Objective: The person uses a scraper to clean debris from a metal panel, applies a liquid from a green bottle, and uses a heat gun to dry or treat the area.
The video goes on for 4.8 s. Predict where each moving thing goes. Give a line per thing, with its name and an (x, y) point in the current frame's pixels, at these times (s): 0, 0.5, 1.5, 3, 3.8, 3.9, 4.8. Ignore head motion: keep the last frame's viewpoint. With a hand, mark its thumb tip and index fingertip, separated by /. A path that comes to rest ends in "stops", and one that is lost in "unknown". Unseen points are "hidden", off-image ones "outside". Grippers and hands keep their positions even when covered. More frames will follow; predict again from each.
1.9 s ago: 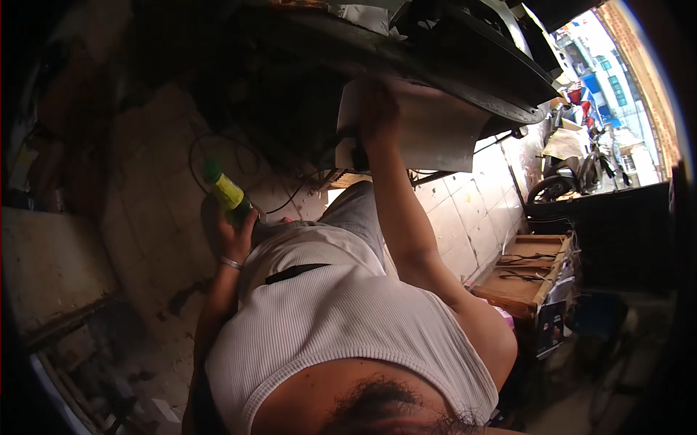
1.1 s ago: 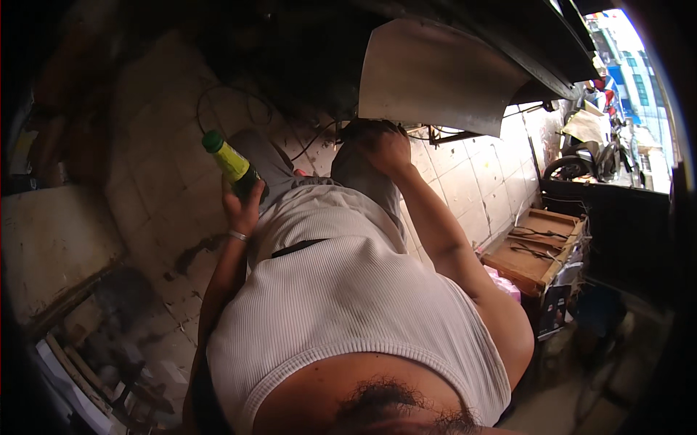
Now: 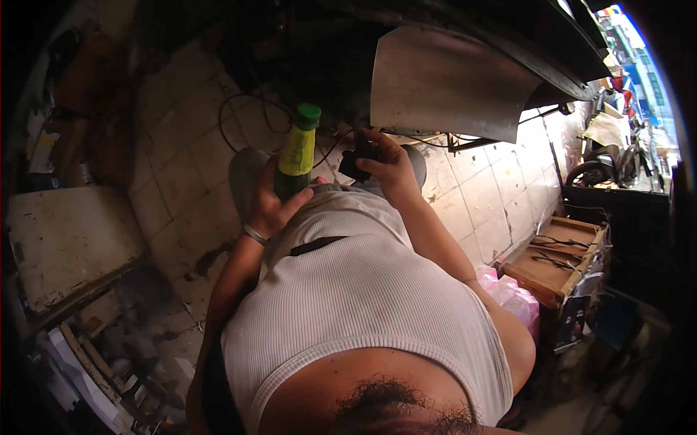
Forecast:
green bottle with yellow label: (296, 154) (313, 150) (304, 159) (280, 152) (261, 158) (259, 164) outside
black cloth rag: (357, 159) (343, 156) (353, 139) (341, 145) (457, 76) (474, 68) hidden
left hand: (311, 193)/(298, 157) (317, 195)/(315, 153) (306, 199)/(292, 154) (273, 186)/(254, 145) (267, 178)/(266, 163) (262, 180)/(264, 166) outside
right hand: (359, 158)/(361, 131) (347, 163)/(350, 135) (365, 134)/(366, 122) (356, 148)/(353, 135) (456, 82)/(465, 72) (475, 69)/(485, 62) (413, 53)/(436, 39)

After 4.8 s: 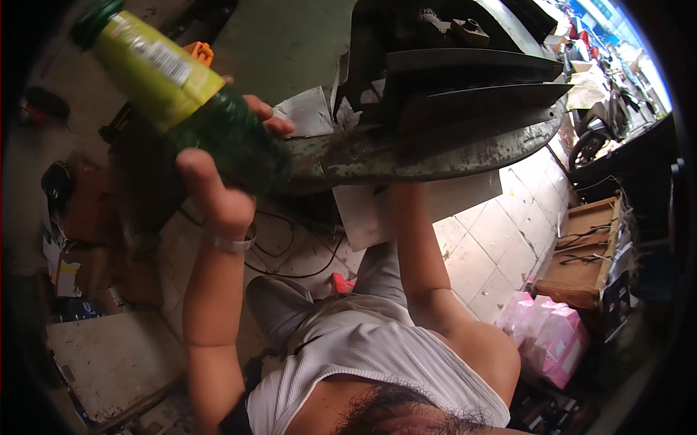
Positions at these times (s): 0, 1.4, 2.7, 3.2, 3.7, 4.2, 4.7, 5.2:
green bottle with yellow label: (187, 100) (215, 203) (135, 175) (179, 289) (213, 298) (231, 267) (229, 267) (250, 264)
left hand: (153, 179)/(220, 83) (165, 207)/(173, 163) (124, 249)/(171, 134) (193, 323)/(199, 276) (220, 325)/(218, 291) (235, 297)/(249, 264) (232, 289)/(239, 269) (253, 289)/(243, 257)
right hand: (372, 151)/(388, 126) (407, 199)/(423, 179) (358, 176)/(362, 152) (347, 181)/(364, 146) (367, 168)/(387, 138) (359, 171)/(375, 138) (415, 142)/(437, 117) (322, 195)/(338, 154)

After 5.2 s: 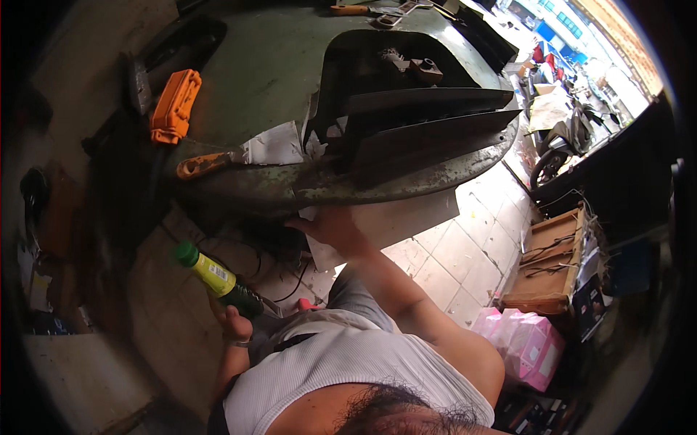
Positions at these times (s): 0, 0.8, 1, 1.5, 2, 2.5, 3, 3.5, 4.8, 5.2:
green bottle with yellow label: (223, 283) (206, 304) (216, 298) (192, 321) (202, 306) (196, 315) (194, 331) (189, 345) (199, 372) (209, 371)
black cloth rag: hidden (370, 213) (361, 211) (341, 204) (321, 198) (427, 179) (309, 201) (367, 186) (446, 159) (443, 157)
left hand: (226, 306)/(216, 276) (211, 328)/(217, 296) (221, 324)/(229, 291) (199, 338)/(203, 313) (207, 330)/(216, 296) (196, 332)/(206, 308) (193, 346)/(205, 322) (189, 359)/(196, 336) (202, 387)/(204, 359) (221, 392)/(213, 362)
right hand: (291, 218)/(307, 180) (312, 203)/(333, 165) (290, 215)/(319, 171) (405, 147)/(424, 133) (306, 198)/(331, 162) (387, 145)/(413, 132) (292, 198)/(320, 163) (368, 182)/(364, 178) (489, 171)/(457, 125) (485, 163)/(458, 122)

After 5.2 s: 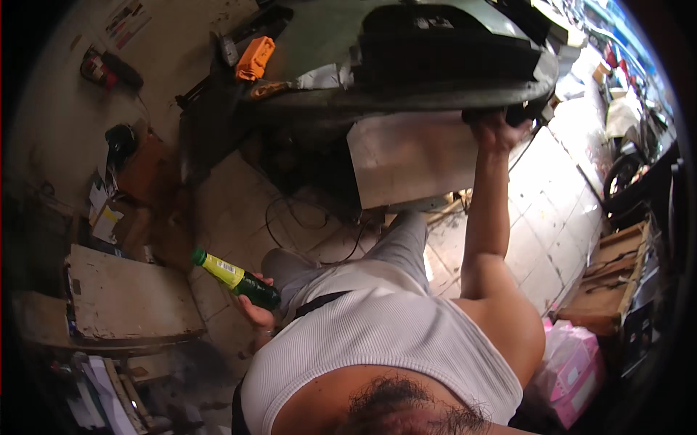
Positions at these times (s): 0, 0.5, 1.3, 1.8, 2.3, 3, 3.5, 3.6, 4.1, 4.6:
green bottle with yellow label: (237, 279) (263, 242) (415, 221) (408, 248) (402, 244) (406, 241) (414, 237) (413, 236) (408, 238) (383, 250)
black cloth rag: (481, 115) (374, 141) (382, 247) (384, 253) (382, 249) (384, 249) (385, 250) (384, 250) (382, 253) (372, 248)
scraper with orange handle: (296, 84) (296, 84) (296, 84) (292, 75) (322, 2) (326, 3) (326, 3) (326, 3) (326, 3) hidden
orange corded pendant controller: (255, 59) (255, 59) (255, 59) (255, 59) (255, 62) (256, 67) (252, 215) (266, 231) (294, 246) (292, 249)
left hand: (239, 300)/(245, 276) (268, 263)/(266, 239) (348, 185)/(341, 153) (280, 81)/(284, 71) outside (269, 69)/(252, 48) (242, 191)/(251, 189) (254, 209)/(262, 204) (286, 223)/(287, 222) (283, 226)/(283, 225)
right hand: (524, 122)/(489, 80) (411, 126)/(382, 115) (402, 220)/(390, 222) (406, 233)/(398, 232) (400, 230)/(392, 228) (406, 228)/(395, 230) (405, 230)/(398, 229) (405, 229)/(398, 229) (403, 228)/(394, 231) (385, 236)/(373, 242)

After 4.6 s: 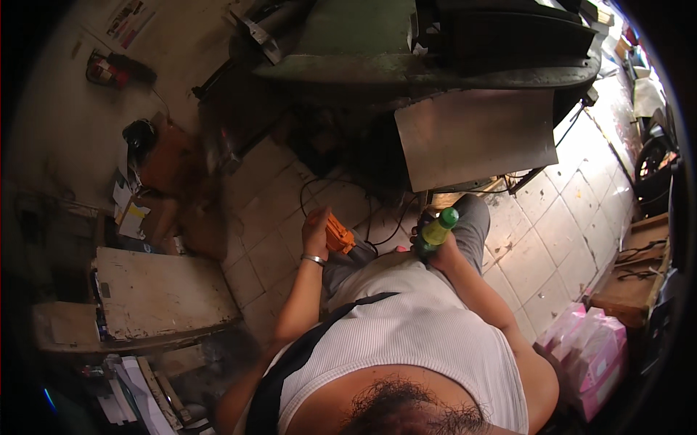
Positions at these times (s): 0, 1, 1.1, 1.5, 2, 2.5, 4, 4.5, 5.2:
green bottle with yellow label: (435, 233) (417, 234) (418, 233) (418, 233) (420, 233) (422, 235) (423, 229) (417, 232) (424, 227)
black cloth rag: (423, 231) (437, 223) (438, 221) (439, 219) (439, 217) (440, 217) (436, 218) (430, 218) (435, 215)
orange corded pendant controller: (337, 233) (346, 233) (347, 232) (348, 212) (357, 216) (353, 206) (279, 190) (276, 230) (286, 134)
left hand: (327, 209)/(326, 208) (349, 204)/(342, 201) (352, 203)/(344, 200) (358, 193)/(352, 192) (371, 193)/(356, 191) (352, 164)/(355, 171) (255, 153)/(271, 155) (260, 188)/(271, 188) (278, 95)/(293, 96)

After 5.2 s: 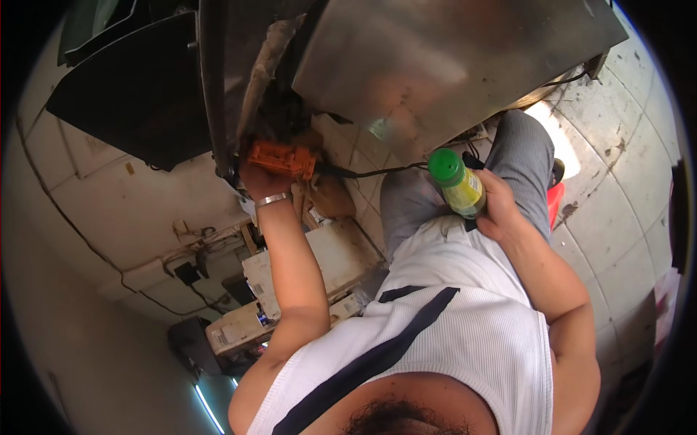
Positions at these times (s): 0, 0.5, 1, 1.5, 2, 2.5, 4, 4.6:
green bottle with yellow label: (460, 186) (457, 186) (458, 185) (442, 201) (440, 209) (432, 220) (417, 215) (424, 217)
orange corded pendant controller: (282, 160) (305, 159) (341, 196) (325, 201) (332, 225) (338, 224) (344, 224) (353, 220)
left hand: (250, 143)/(259, 135) (263, 140)/(272, 135) (315, 164)/(320, 158) (291, 168)/(307, 163) (312, 198)/(325, 202) (321, 195)/(332, 201) (330, 203)/(347, 211) (335, 196)/(350, 200)

